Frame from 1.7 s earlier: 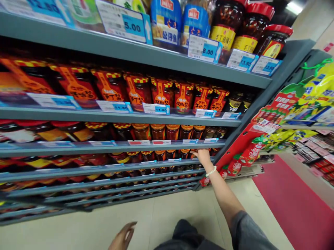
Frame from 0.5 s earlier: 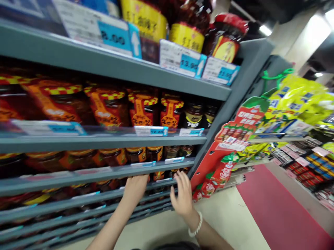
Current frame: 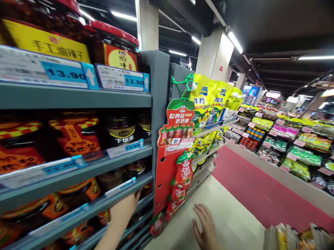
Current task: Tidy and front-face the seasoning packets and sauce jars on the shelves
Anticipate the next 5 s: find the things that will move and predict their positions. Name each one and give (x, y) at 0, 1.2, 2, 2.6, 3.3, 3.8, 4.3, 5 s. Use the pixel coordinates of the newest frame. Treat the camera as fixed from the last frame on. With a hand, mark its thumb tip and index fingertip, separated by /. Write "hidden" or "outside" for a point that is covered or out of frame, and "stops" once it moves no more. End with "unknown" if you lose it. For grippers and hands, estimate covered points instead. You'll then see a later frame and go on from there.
right hand: (195, 221)/(191, 209) (187, 219)/(184, 208) (163, 228)/(157, 218) (174, 234)/(168, 225) (175, 230)/(170, 220) (169, 234)/(163, 223) (116, 236)/(120, 225) (95, 243)/(101, 234)

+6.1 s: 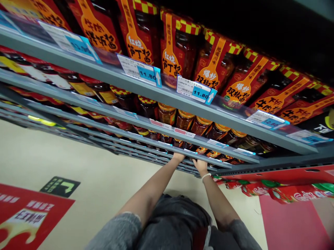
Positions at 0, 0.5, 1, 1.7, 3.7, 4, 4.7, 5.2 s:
right hand: (193, 158)/(197, 157) (195, 160)/(198, 157) (196, 162)/(198, 159) (198, 164)/(199, 160) (199, 164)/(198, 158) (199, 164)/(198, 159) (171, 155)/(178, 153) (176, 154)/(179, 151)

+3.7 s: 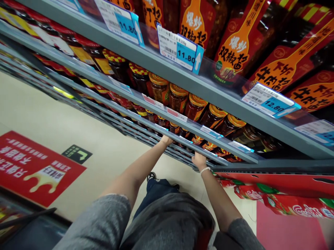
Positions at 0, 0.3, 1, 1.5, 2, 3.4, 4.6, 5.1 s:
left hand: (177, 140)/(175, 138) (173, 140)/(173, 139) (156, 137)/(159, 133) (142, 151)/(150, 143) (142, 140)/(151, 132) (158, 131)/(158, 129) (158, 130)/(157, 129) (157, 130)/(156, 127)
right hand: (194, 156)/(195, 150) (194, 156)/(195, 151) (168, 141)/(175, 140) (174, 141)/(177, 139) (172, 140)/(177, 139) (164, 135)/(169, 137) stops

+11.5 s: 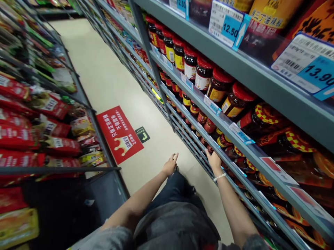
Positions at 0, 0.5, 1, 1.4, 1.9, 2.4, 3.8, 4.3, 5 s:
left hand: (176, 164)/(178, 153) (187, 130)/(192, 124) (187, 126)/(193, 126) (186, 127)/(193, 126) (186, 127)/(193, 126) (178, 126)/(186, 122) (181, 126)/(186, 118) (176, 112)/(180, 108) (181, 113)/(183, 114)
right hand: (206, 150)/(214, 149) (197, 134)/(201, 134) (198, 132)/(203, 134) (200, 135)/(205, 136) (202, 135)/(205, 134) (191, 131)/(200, 133) (183, 122)/(191, 125) (186, 119)/(192, 122) (187, 120)/(191, 121)

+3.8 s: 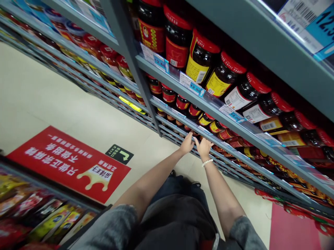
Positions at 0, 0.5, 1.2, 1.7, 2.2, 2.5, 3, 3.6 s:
left hand: (192, 142)/(195, 131) (185, 129)/(186, 123) (188, 128)/(188, 127) (190, 130)/(189, 128) (180, 134)/(185, 126) (185, 134)/(186, 125) (181, 123)/(181, 122) (180, 124)/(179, 122)

